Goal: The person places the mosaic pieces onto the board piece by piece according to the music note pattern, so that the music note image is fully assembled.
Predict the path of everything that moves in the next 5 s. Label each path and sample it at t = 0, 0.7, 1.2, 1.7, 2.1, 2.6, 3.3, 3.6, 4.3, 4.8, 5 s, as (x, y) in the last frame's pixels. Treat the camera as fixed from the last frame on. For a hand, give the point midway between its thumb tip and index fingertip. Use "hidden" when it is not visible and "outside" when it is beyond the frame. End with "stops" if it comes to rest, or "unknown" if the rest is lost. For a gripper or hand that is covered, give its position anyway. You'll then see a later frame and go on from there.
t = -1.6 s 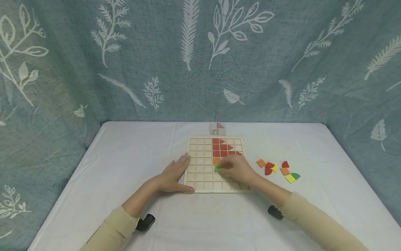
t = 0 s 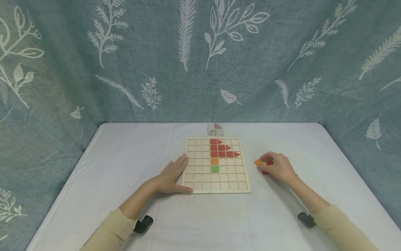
orange square tile: (259, 163) (242, 160) (217, 175) stops
red quarter-circle tile: (265, 173) (265, 173) (265, 173) (265, 173) (265, 172) (265, 171) (262, 168) (246, 170) (216, 184) stops
right hand: (250, 161) (234, 160) (209, 174) (208, 177) (223, 167) (255, 168) (251, 168) (234, 171) (206, 183) (208, 181) (218, 173)

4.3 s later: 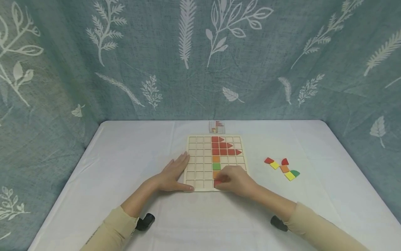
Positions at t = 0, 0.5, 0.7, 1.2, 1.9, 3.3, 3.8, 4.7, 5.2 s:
yellow square tile: (275, 165) (275, 165) (275, 165) (275, 165) (274, 164) (208, 175) stops
yellow square tile: (290, 176) (290, 176) (290, 176) (290, 176) (290, 176) (290, 176) (290, 176) (290, 175) (272, 171)
right hand: (207, 181) (209, 179) (219, 172) (259, 162) (266, 164) (201, 175) (223, 166) (280, 177) (263, 172)

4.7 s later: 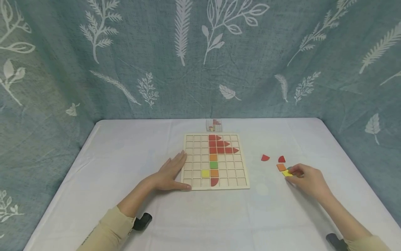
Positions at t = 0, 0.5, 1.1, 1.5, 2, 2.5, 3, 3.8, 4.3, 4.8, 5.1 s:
yellow square tile: (287, 173) (269, 169) (221, 173) (206, 181) stops
orange square tile: (281, 167) (281, 167) (281, 167) (281, 167) (281, 167) (280, 166) (279, 166) (248, 162) (209, 172) (196, 174) (197, 174)
right hand: (277, 174) (260, 169) (215, 173) (200, 182) (203, 175) (247, 159) (270, 165) (240, 162) (202, 171) (190, 174) (199, 168)

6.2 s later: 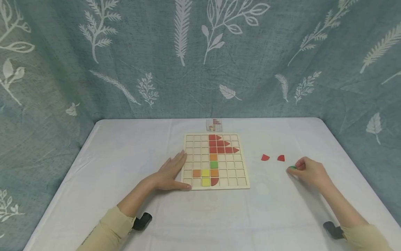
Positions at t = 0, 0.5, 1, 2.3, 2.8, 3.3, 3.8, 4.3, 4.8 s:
dark green quarter-circle tile: (292, 168) (284, 164) (254, 161) (196, 181) stops
red quarter-circle tile: (265, 158) (265, 158) (265, 158) (265, 158) (265, 158) (265, 158) (262, 158) (258, 158) (256, 157)
right hand: (282, 168) (274, 164) (246, 161) (190, 182) (213, 164) (256, 154) (250, 156) (249, 156) (245, 156)

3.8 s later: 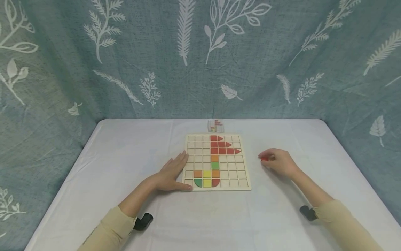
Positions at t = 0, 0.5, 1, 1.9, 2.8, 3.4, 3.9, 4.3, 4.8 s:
red quarter-circle tile: (264, 158) (260, 158) (258, 158) (209, 163) (205, 166) stops
red quarter-circle tile: (281, 158) (281, 158) (281, 158) (281, 158) (281, 158) (281, 158) (279, 157) (279, 156) (262, 150)
right hand: (252, 157) (251, 156) (247, 157) (199, 164) (195, 166) (214, 153) (268, 155) (270, 156) (253, 150)

